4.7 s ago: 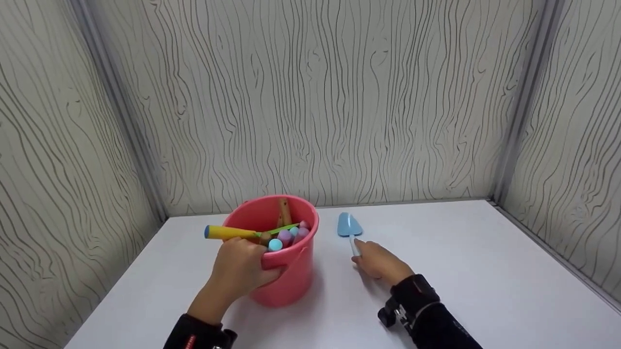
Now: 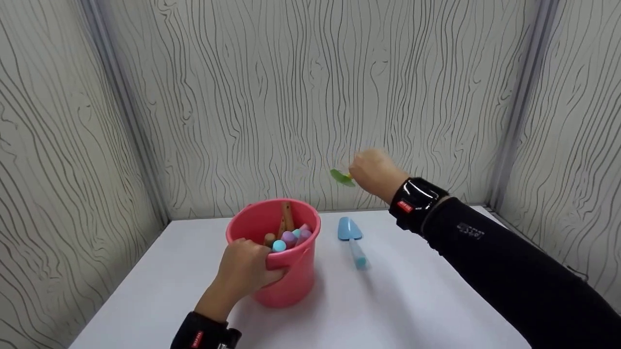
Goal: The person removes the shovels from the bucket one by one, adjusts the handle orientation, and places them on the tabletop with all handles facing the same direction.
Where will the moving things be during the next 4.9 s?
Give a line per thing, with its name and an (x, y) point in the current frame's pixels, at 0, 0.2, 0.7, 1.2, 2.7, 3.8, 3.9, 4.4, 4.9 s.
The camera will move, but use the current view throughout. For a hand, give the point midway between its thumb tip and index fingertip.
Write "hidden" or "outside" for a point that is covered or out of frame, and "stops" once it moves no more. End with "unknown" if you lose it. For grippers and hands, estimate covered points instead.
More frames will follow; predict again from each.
green shovel with yellow handle: hidden (365, 181) (384, 218) hidden (381, 244) (378, 236) (377, 236) (378, 236) (377, 231)

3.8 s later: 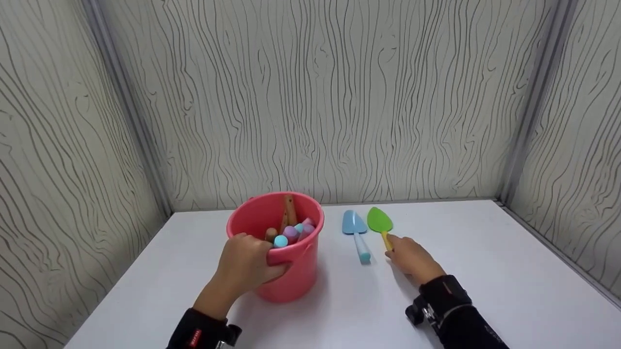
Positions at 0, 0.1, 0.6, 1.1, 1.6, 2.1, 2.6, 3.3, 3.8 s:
light blue angled toy shovel: (299, 228) (299, 228) (299, 228) (299, 228) (299, 228) (299, 228) hidden hidden (276, 222)
right hand: (395, 254) (395, 253) (396, 254) (398, 245) (376, 231) (316, 233) (298, 240) (297, 246) (290, 230)

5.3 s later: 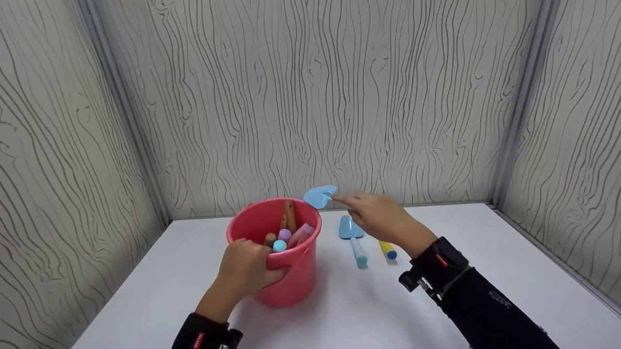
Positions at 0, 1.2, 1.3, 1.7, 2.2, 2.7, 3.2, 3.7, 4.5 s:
light blue angled toy shovel: (335, 199) (416, 234) (415, 235) (413, 237) (414, 239) (413, 239) (412, 239) (411, 237) (409, 235)
right hand: (348, 214) (426, 242) (426, 244) (426, 247) (425, 255) (427, 257) (429, 265) (426, 258) (425, 256)

